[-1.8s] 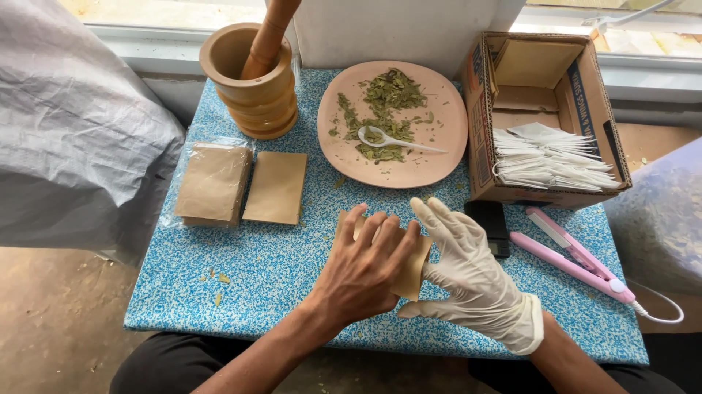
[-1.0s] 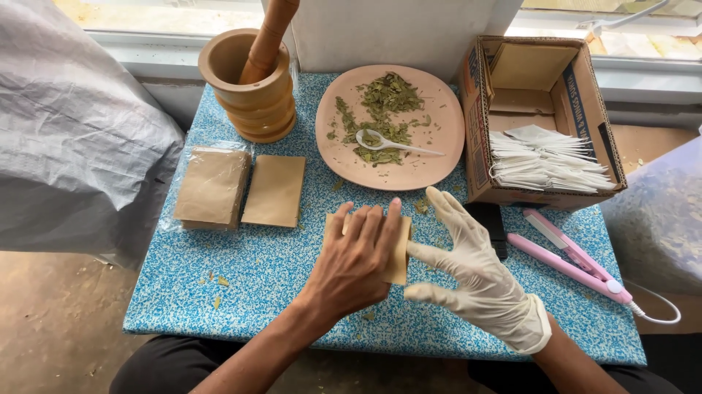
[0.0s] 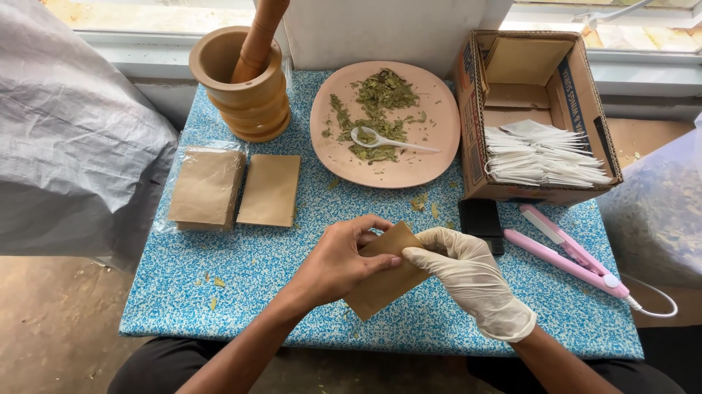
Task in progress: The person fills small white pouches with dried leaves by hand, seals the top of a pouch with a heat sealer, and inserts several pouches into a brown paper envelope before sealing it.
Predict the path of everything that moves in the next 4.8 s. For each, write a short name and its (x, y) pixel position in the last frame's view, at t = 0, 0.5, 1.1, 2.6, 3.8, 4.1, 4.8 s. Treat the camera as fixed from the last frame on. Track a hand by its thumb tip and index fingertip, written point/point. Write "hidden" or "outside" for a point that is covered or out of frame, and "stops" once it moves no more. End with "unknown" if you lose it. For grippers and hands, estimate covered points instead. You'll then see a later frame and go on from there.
brown paper envelope: (386, 273) (388, 264) (385, 271) (393, 252) (397, 274) (401, 273) (404, 277)
left hand: (402, 261)/(398, 236) (397, 284)/(396, 234) (392, 259)/(390, 252) (387, 291)/(388, 234) (401, 315)/(419, 237) (408, 309)/(422, 227) (412, 313)/(417, 249)
right hand: (407, 253)/(408, 249) (404, 259)/(411, 247) (404, 267)/(415, 261) (410, 259)/(421, 250) (415, 311)/(401, 249) (421, 258)/(417, 205) (420, 279)/(425, 222)

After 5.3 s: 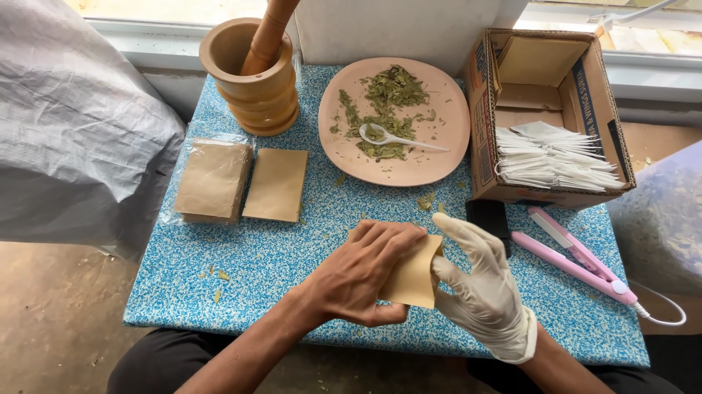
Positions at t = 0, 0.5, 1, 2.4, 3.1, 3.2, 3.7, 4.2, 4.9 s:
left hand: (410, 308)/(422, 236) (406, 295)/(425, 228) (404, 294)/(428, 233) (401, 286)/(423, 244) (400, 294)/(427, 265) (399, 292)/(425, 265) (397, 293)/(420, 277) (394, 293)/(413, 284) (399, 296)/(409, 290)
right hand: (432, 268)/(441, 233) (417, 263)/(421, 247) (422, 260)/(433, 234) (410, 289)/(422, 276) (409, 310)/(394, 270) (410, 310)/(396, 270) (415, 318)/(398, 250) (419, 313)/(398, 273) (419, 327)/(392, 281)

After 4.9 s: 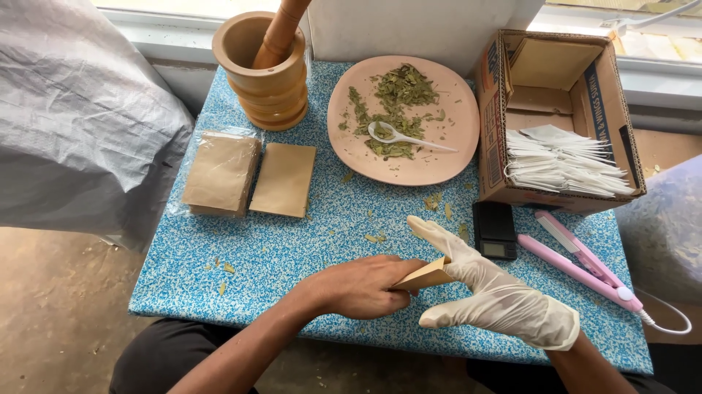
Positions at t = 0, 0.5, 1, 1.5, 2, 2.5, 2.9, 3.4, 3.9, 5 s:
brown paper envelope: (419, 276) (414, 254) (414, 244) (398, 263) (401, 258) (400, 270) (405, 268) (403, 264) stops
left hand: (405, 295)/(414, 290) (393, 259)/(419, 219) (432, 289)/(409, 197) (417, 249)/(411, 245) (416, 234)/(412, 236) (418, 235)/(411, 238) (419, 234)/(414, 236) (407, 217)/(411, 235) (413, 221)/(418, 240) (411, 225)/(415, 241)
right hand: (424, 326)/(398, 280) (461, 255)/(448, 242) (431, 247)/(448, 213) (420, 248)/(426, 240) (418, 254)/(429, 251) (420, 260)/(429, 256) (423, 258)/(429, 252) (439, 234)/(429, 233) (439, 236)/(429, 238) (434, 255)/(423, 238)

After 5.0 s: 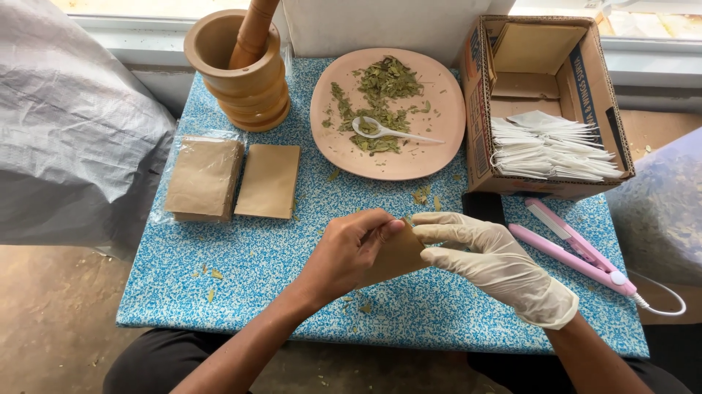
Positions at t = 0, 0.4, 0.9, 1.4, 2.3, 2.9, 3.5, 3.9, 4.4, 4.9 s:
brown paper envelope: (393, 256) (399, 262) (399, 257) (397, 231) (398, 244) (402, 244) (401, 252) (400, 260) (404, 259) (406, 268)
left hand: (395, 221)/(401, 237) (407, 233)/(411, 243) (382, 284)/(392, 251) (383, 248)/(382, 211) (390, 261)/(393, 226) (384, 272)/(390, 222) (393, 271)/(398, 236) (405, 257)/(397, 252) (416, 242)/(407, 232) (416, 241)/(407, 238)
right hand: (421, 250)/(409, 233) (407, 274)/(398, 254) (421, 257)/(420, 243) (414, 268)/(408, 227) (432, 245)/(434, 229) (434, 243)/(434, 225) (430, 244)/(428, 225) (416, 245)/(426, 211) (393, 262)/(400, 244) (400, 254)/(407, 245)

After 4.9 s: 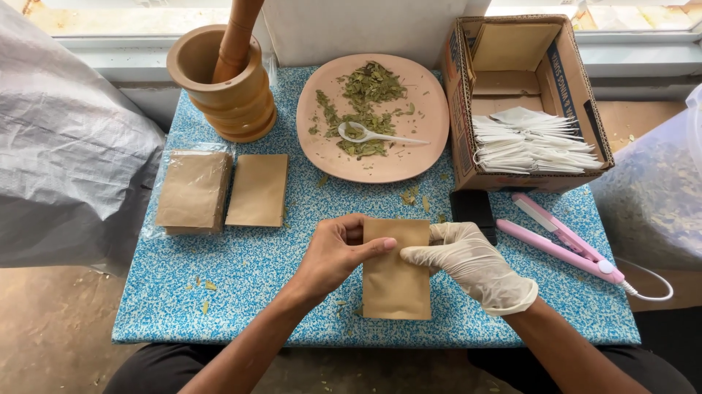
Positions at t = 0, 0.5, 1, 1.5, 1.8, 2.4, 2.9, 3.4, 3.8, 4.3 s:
brown paper envelope: (396, 269) (396, 285) (384, 273) (388, 262) (390, 255) (389, 249) (384, 249) (391, 248) (390, 247) (396, 256)
pink heat sealer: (562, 242) (562, 242) (562, 242) (562, 242) (562, 242) (562, 242) (556, 238) (462, 220) (454, 220) (440, 231)
left hand: (403, 242)/(395, 240) (396, 238)/(393, 245) (391, 235)/(387, 237) (387, 231)/(375, 216) (384, 229)/(373, 195) (381, 231)/(367, 198) (379, 226)/(359, 191) (385, 228)/(344, 175) (386, 229)/(334, 165) (388, 234)/(344, 169)
right hand: (390, 256)/(397, 247) (403, 252)/(411, 243) (404, 243)/(410, 240) (410, 237)/(415, 233) (412, 233)/(418, 229) (517, 248)/(546, 194) (539, 256)/(542, 238) (459, 238)/(439, 208) (443, 239)/(431, 209) (426, 246)/(421, 220)

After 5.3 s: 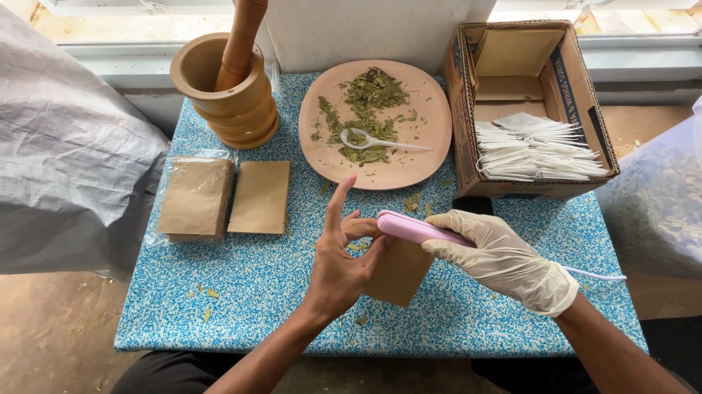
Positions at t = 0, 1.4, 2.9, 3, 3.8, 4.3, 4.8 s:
brown paper envelope: (398, 266) (398, 263) (405, 260) (407, 259) stops
left hand: (391, 241)/(350, 178) (397, 248)/(377, 197) (400, 250)/(388, 220) (398, 247)/(393, 237) (396, 246)/(396, 238) stops
right hand: (425, 246)/(421, 227) (425, 240)/(421, 224) (432, 240)/(429, 218) (433, 240)/(431, 218) (435, 246)/(431, 224) (441, 247)/(437, 216) (439, 250)/(436, 218)

